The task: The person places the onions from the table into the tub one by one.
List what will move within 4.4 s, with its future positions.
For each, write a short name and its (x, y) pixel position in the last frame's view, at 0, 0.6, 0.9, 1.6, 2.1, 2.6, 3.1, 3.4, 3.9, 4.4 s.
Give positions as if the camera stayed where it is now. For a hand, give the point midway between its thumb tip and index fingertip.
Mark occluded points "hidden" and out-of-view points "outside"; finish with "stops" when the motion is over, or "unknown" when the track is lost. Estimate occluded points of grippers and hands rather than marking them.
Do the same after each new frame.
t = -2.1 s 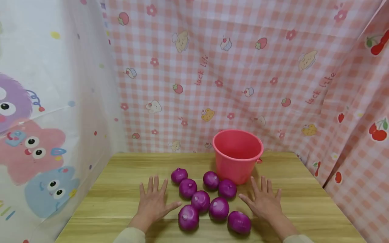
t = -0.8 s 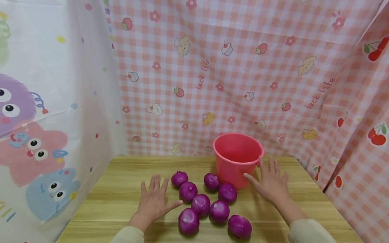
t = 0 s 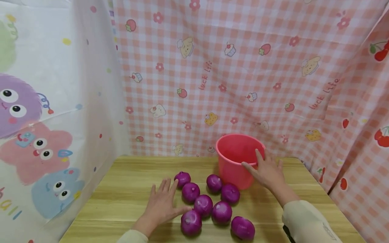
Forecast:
purple onion: (191, 223) (191, 223) (191, 223) (191, 222) (192, 222) (190, 221) (190, 206) (190, 188) (201, 158) (220, 145)
left hand: (183, 190) (186, 201) (189, 209) (192, 216) (194, 217) (193, 217) (190, 201) (191, 183) (201, 156) (219, 144)

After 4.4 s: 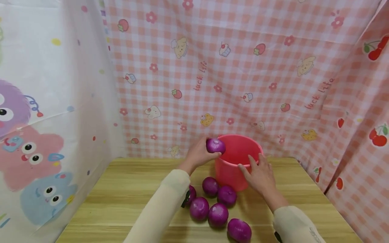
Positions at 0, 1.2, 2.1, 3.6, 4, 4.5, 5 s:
left hand: (215, 145) (205, 141) (177, 155) (174, 177) (176, 178) (176, 178) (176, 174)

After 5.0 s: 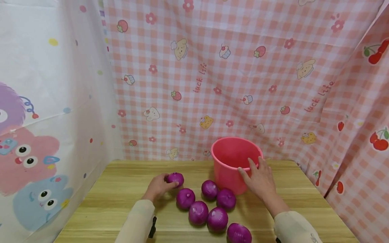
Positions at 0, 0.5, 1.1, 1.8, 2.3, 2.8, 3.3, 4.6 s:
purple onion: (175, 180) (176, 167) (190, 151) (221, 147) (230, 159) hidden hidden hidden
left hand: (174, 177) (176, 164) (190, 149) (221, 144) (227, 148) (215, 147) (197, 151) (181, 185)

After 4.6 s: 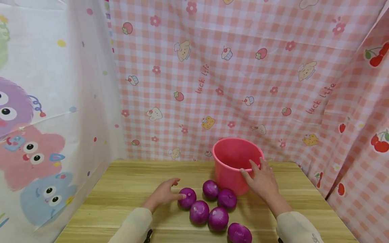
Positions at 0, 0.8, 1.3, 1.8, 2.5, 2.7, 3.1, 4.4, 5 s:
purple onion: (187, 198) (187, 198) (187, 197) (186, 197) (183, 183) (185, 175) (191, 164) (230, 158) hidden
left hand: (183, 184) (186, 192) (186, 194) (186, 193) (183, 181) (184, 173) (191, 163) (225, 147) (216, 148)

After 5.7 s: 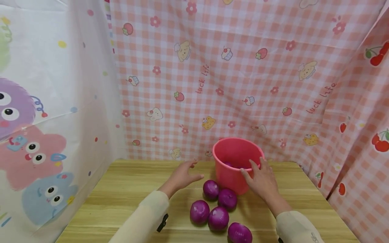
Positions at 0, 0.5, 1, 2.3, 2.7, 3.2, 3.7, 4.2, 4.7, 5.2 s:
purple onion: (200, 211) (200, 211) (200, 211) (200, 211) (200, 212) (202, 213) (202, 213) (201, 211) (199, 194) (210, 153)
left hand: (200, 166) (188, 187) (189, 200) (195, 208) (197, 208) (200, 207) (201, 208) (200, 206) (199, 190) (211, 152)

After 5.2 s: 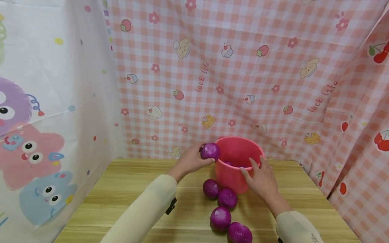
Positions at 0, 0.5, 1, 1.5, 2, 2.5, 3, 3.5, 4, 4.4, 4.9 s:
purple onion: (210, 153) (232, 141) hidden hidden hidden hidden hidden hidden hidden hidden hidden
left hand: (211, 151) (229, 140) (222, 139) (216, 146) (207, 174) (212, 200) (218, 212) (213, 211) (217, 214) (218, 214) (219, 212)

